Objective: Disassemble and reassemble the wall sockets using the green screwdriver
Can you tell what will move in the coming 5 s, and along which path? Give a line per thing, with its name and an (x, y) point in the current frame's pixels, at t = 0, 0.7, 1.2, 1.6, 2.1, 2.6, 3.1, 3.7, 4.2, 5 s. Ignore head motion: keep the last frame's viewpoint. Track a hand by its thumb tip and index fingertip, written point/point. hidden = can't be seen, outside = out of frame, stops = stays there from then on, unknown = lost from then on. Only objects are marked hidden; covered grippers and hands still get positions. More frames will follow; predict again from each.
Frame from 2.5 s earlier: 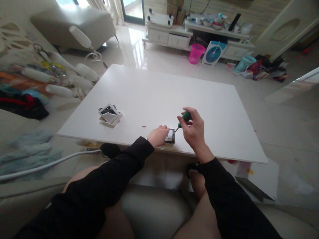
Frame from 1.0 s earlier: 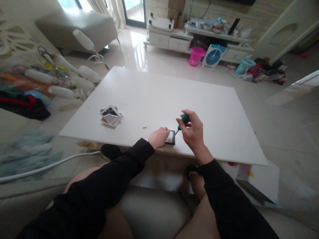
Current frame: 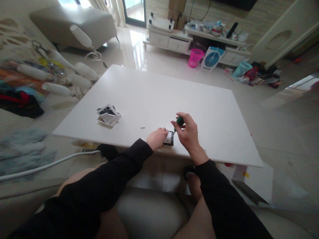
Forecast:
right hand: (172, 122)/(174, 116) (173, 122)/(176, 116) (176, 121)/(174, 115) (177, 121)/(177, 118) (178, 125)/(179, 121) (183, 127)/(182, 121) (183, 125)/(182, 123) (185, 123)/(184, 121) (185, 122)/(184, 123) (182, 122)/(186, 123)

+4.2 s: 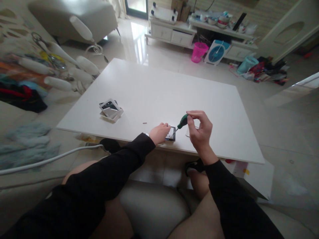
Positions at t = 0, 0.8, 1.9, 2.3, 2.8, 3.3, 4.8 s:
right hand: (188, 117)/(187, 117) (185, 117)/(189, 118) (186, 118)/(185, 113) (186, 118)/(185, 114) (182, 117)/(185, 118) (184, 116)/(187, 117) (183, 117)/(181, 110)

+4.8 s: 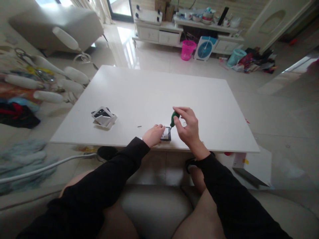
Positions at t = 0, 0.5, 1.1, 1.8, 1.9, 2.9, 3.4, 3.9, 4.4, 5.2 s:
left hand: (160, 141)/(164, 132) (160, 140)/(164, 132) (160, 141)/(164, 132) (160, 140)/(164, 132) (160, 140)/(164, 131) (160, 141)/(164, 132) (159, 141)/(164, 132) (159, 139)/(165, 133) (159, 139)/(165, 133) (147, 129)/(146, 126)
right hand: (174, 117)/(171, 110) (175, 118)/(172, 111) (172, 117)/(176, 115) (174, 118)/(173, 114) (172, 118)/(174, 115) (171, 118)/(174, 113) (173, 119)/(173, 112) (174, 119)/(173, 113) (173, 119)/(174, 113) (174, 119)/(176, 112)

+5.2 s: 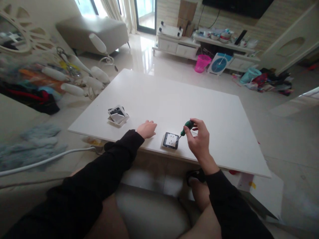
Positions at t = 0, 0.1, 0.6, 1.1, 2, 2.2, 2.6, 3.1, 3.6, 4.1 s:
green-handled screwdriver: (185, 129) (186, 129) (190, 128) (189, 129) (198, 123) stops
left hand: (155, 133)/(155, 130) (151, 132)/(151, 131) (148, 131)/(150, 132) (148, 134)/(151, 135) (171, 128)/(171, 126) (170, 127)/(170, 126) (172, 127)/(171, 126) stops
right hand: (185, 127)/(189, 121) (186, 127)/(189, 121) (192, 126)/(196, 120) (191, 126)/(195, 120) (212, 119)/(221, 119) (212, 119)/(221, 119) (211, 119)/(220, 118) (211, 119)/(220, 119) (210, 119)/(221, 119) (207, 119)/(220, 118)

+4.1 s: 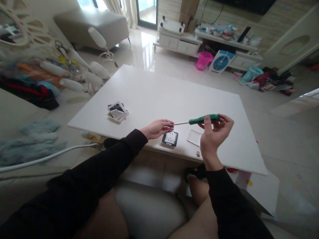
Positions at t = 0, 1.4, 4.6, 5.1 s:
green-handled screwdriver: (196, 121) (185, 125) (172, 125) (172, 125)
small metal screw: (173, 125) (166, 134) hidden hidden
left hand: (171, 124)/(173, 124) (163, 146)/(166, 133) (165, 146)/(169, 134) (165, 147)/(168, 135)
right hand: (206, 116)/(219, 116) (189, 121)/(199, 116) (173, 122)/(174, 116) (173, 122)/(173, 119)

